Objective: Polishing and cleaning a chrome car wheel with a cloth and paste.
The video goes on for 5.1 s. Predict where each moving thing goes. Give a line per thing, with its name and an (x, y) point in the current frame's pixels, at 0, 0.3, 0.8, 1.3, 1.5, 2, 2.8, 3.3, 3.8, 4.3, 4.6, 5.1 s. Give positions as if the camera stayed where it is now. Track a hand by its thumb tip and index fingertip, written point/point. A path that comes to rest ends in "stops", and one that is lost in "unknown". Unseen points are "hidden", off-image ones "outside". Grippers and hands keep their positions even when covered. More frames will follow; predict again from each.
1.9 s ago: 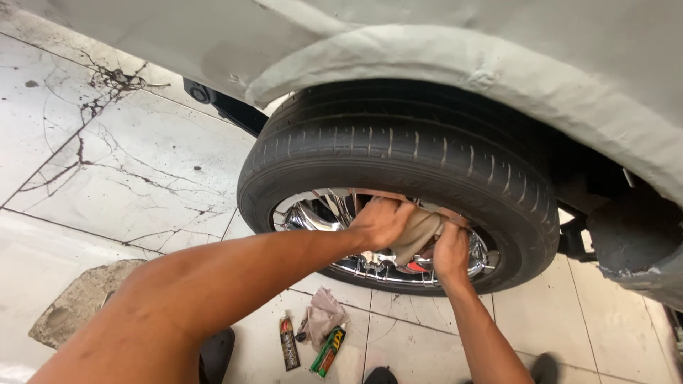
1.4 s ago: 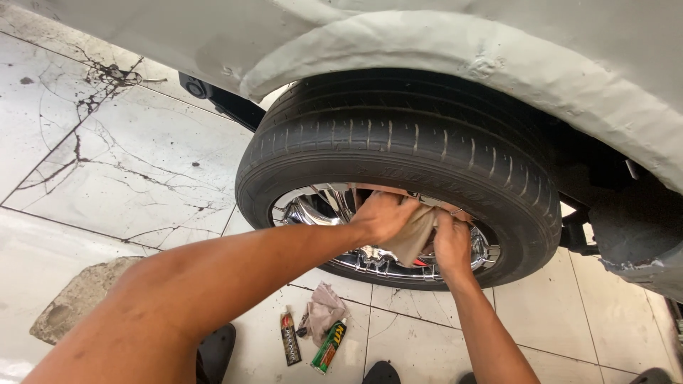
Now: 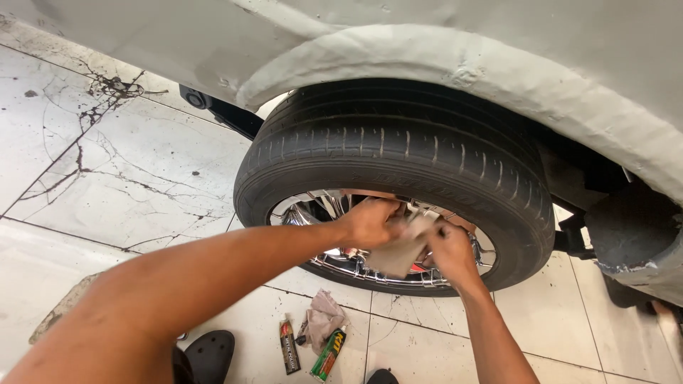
beige polishing cloth: (399, 249) (398, 247) (399, 253) (404, 268) (398, 292) (335, 246) (343, 235) (348, 246) (364, 246) (365, 246) (360, 247) (355, 250)
left hand: (406, 230)/(400, 219) (377, 234)/(389, 211) (371, 237)/(385, 216) (341, 251)/(380, 219) (317, 240)/(368, 239) (317, 223)/(323, 230) (342, 236)/(343, 222) (342, 243)/(336, 232) (369, 252)/(365, 210) (371, 256)/(360, 225) (367, 256)/(355, 225) (369, 258)/(352, 229)
right hand: (426, 220)/(420, 235) (395, 248)/(417, 227) (418, 242)/(414, 233) (433, 266)/(422, 247) (420, 289)/(408, 265) (357, 234)/(360, 230) (356, 246)/(352, 222) (378, 246)/(372, 225) (387, 234)/(382, 214) (398, 231)/(388, 218) (388, 232)/(381, 217) (386, 232)/(381, 230)

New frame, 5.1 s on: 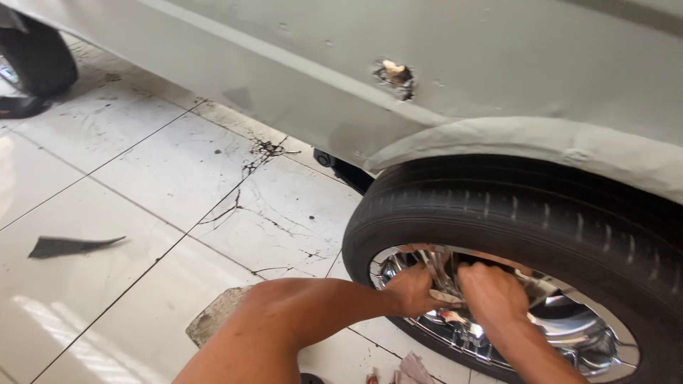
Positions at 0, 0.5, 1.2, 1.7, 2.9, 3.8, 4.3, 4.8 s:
beige polishing cloth: (445, 300) (446, 301) (445, 302) (448, 302) (441, 298) (428, 274) (435, 278) (436, 281)
left hand: (459, 310)/(442, 279) (453, 312)/(439, 287) (451, 312)/(431, 286) (450, 310)/(433, 284) (440, 300)/(434, 277) (424, 250)/(420, 260) (436, 249)/(433, 269) (433, 249)/(446, 261)
right hand: (479, 286)/(473, 284) (472, 288)/(467, 289) (473, 287)/(466, 285) (471, 283)/(467, 280) (472, 288)/(468, 282) (445, 260)/(471, 282) (445, 268)/(467, 293) (441, 271)/(466, 276)

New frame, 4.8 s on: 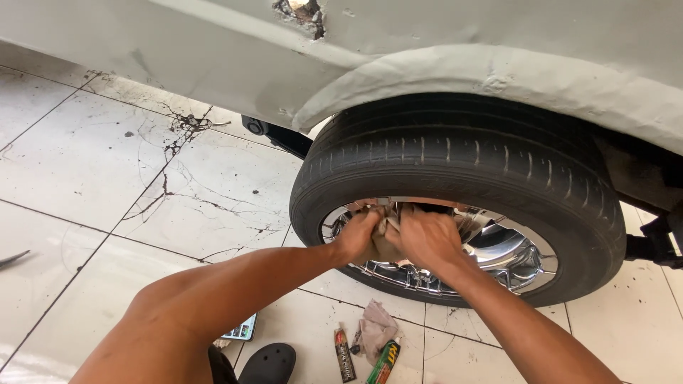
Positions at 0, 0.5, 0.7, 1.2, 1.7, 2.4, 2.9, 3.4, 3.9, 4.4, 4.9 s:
beige polishing cloth: (384, 241) (384, 235) (378, 241) (379, 239) (383, 239) (394, 247) (393, 244) (394, 243) (392, 235) (393, 243) (396, 222)
left hand: (378, 210)/(393, 219) (378, 205)/(385, 212) (383, 211)/(389, 218) (371, 208)/(388, 213) (387, 241)/(386, 225) (394, 247)/(390, 197) (383, 236)/(387, 220) (394, 235)/(384, 215) (374, 200)/(376, 222) (376, 207)/(384, 219) (373, 208)/(384, 226)
right hand: (387, 230)/(412, 231) (390, 232)/(412, 222) (390, 223)/(412, 227) (385, 206)/(404, 230) (411, 235)/(414, 231) (414, 238)/(411, 217) (425, 222)/(425, 224) (421, 220)/(411, 210) (418, 216)/(422, 220) (416, 250)/(414, 238) (376, 279)/(395, 227)

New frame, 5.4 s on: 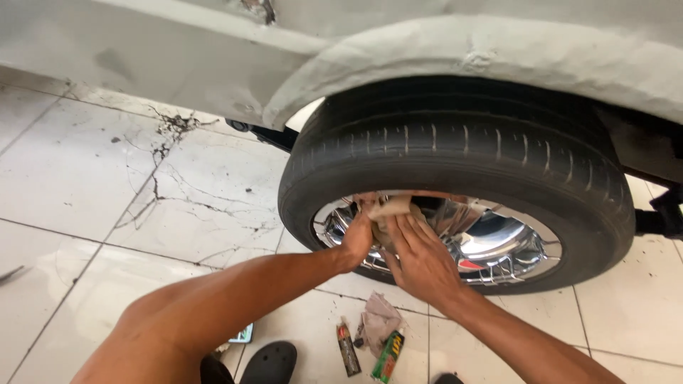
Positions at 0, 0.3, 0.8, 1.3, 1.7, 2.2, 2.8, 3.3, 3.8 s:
beige polishing cloth: (391, 209) (385, 210) (387, 212) (387, 216) (390, 224) (406, 222) (399, 219) (380, 203) (394, 217)
left hand: (366, 204)/(382, 203) (370, 201)/(385, 207) (365, 200)/(386, 212) (371, 200)/(379, 202) (373, 206)/(380, 201) (403, 237)/(389, 216) (398, 201)/(375, 222) (371, 196)/(369, 207) (396, 225)/(372, 214)
right hand: (384, 254)/(393, 213) (390, 242)/(392, 197) (398, 248)/(397, 210) (400, 237)/(406, 201) (432, 246)/(411, 213) (424, 256)/(420, 221) (408, 263)/(405, 225) (395, 250)/(393, 198) (415, 247)/(406, 214)

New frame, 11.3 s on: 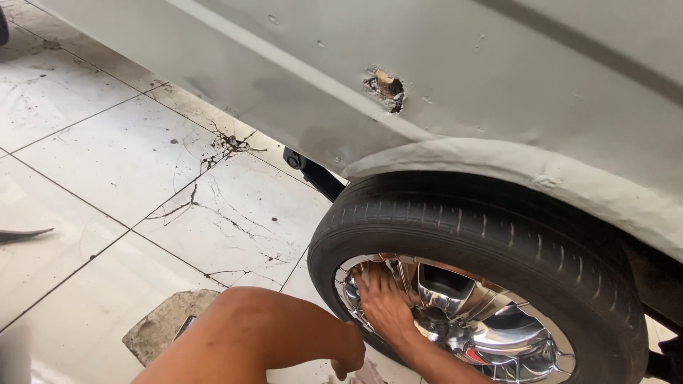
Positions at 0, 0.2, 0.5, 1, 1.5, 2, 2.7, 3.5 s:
beige polishing cloth: (370, 277) (370, 280) (378, 291) (371, 274) (376, 287) (367, 271) (377, 268) (374, 264)
left hand: outside/(344, 374) (329, 376)/(325, 362) (322, 380)/(321, 365) (326, 383)/(326, 366) (305, 382)/(308, 364) (318, 380)/(319, 363) outside/(316, 369) (335, 368)/(331, 354)
right hand: (375, 292)/(359, 269) (376, 303)/(363, 275) (377, 313)/(369, 284) (368, 296)/(361, 266) (381, 311)/(358, 285) (373, 293)/(354, 270) (384, 284)/(372, 269) (380, 286)/(369, 261)

